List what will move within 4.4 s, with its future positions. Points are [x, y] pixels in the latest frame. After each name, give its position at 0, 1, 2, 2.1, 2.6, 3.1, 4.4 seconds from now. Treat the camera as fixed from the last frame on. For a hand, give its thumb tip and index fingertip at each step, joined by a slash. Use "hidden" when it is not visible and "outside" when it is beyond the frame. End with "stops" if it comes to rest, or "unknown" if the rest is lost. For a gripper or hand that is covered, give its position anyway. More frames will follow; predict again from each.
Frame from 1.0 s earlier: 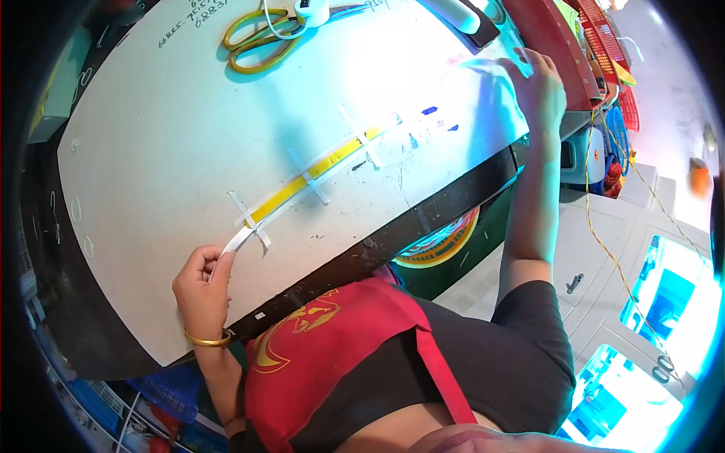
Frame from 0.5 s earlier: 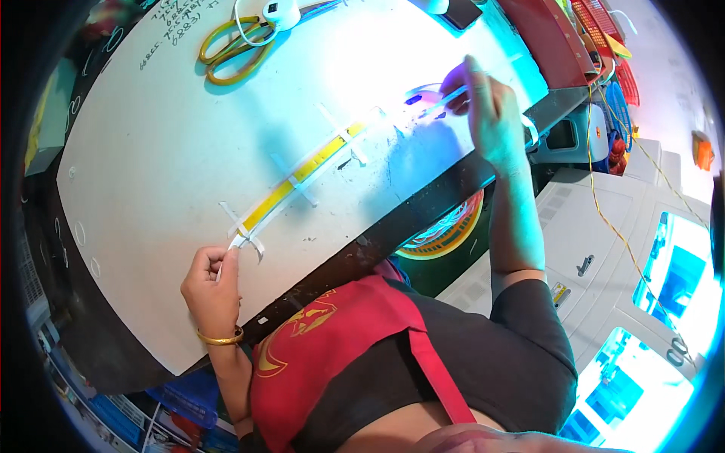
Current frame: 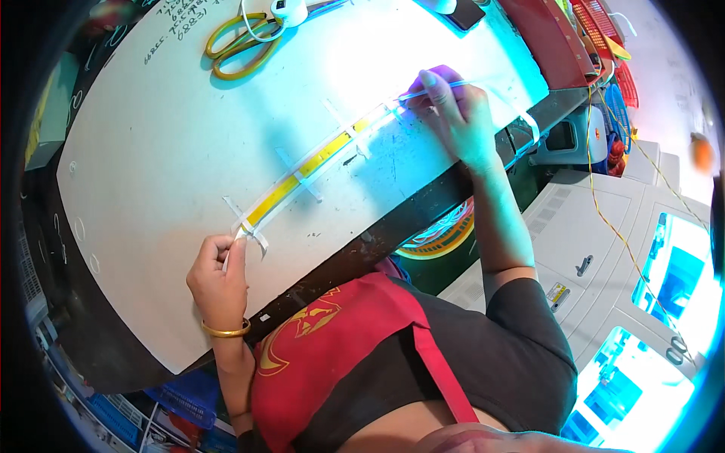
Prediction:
long white ribbon strip: [349, 145] [348, 144] [331, 162] [329, 162] [325, 165] [299, 190] [337, 156]
thin white marking pen: [435, 91] [438, 97] [391, 130] [386, 136] [379, 136] [344, 160] hidden
left hand: [235, 239]/[234, 246] [239, 240]/[233, 246] [236, 251]/[231, 250] [235, 250]/[230, 249] [236, 247]/[230, 246] [233, 236]/[228, 237] [220, 283]/[221, 274]
right hand: [425, 76]/[410, 90] [411, 88]/[409, 88] [351, 142]/[350, 133] [347, 141]/[348, 130] [342, 151]/[344, 142] [314, 174]/[307, 169] [510, 37]/[517, 37]

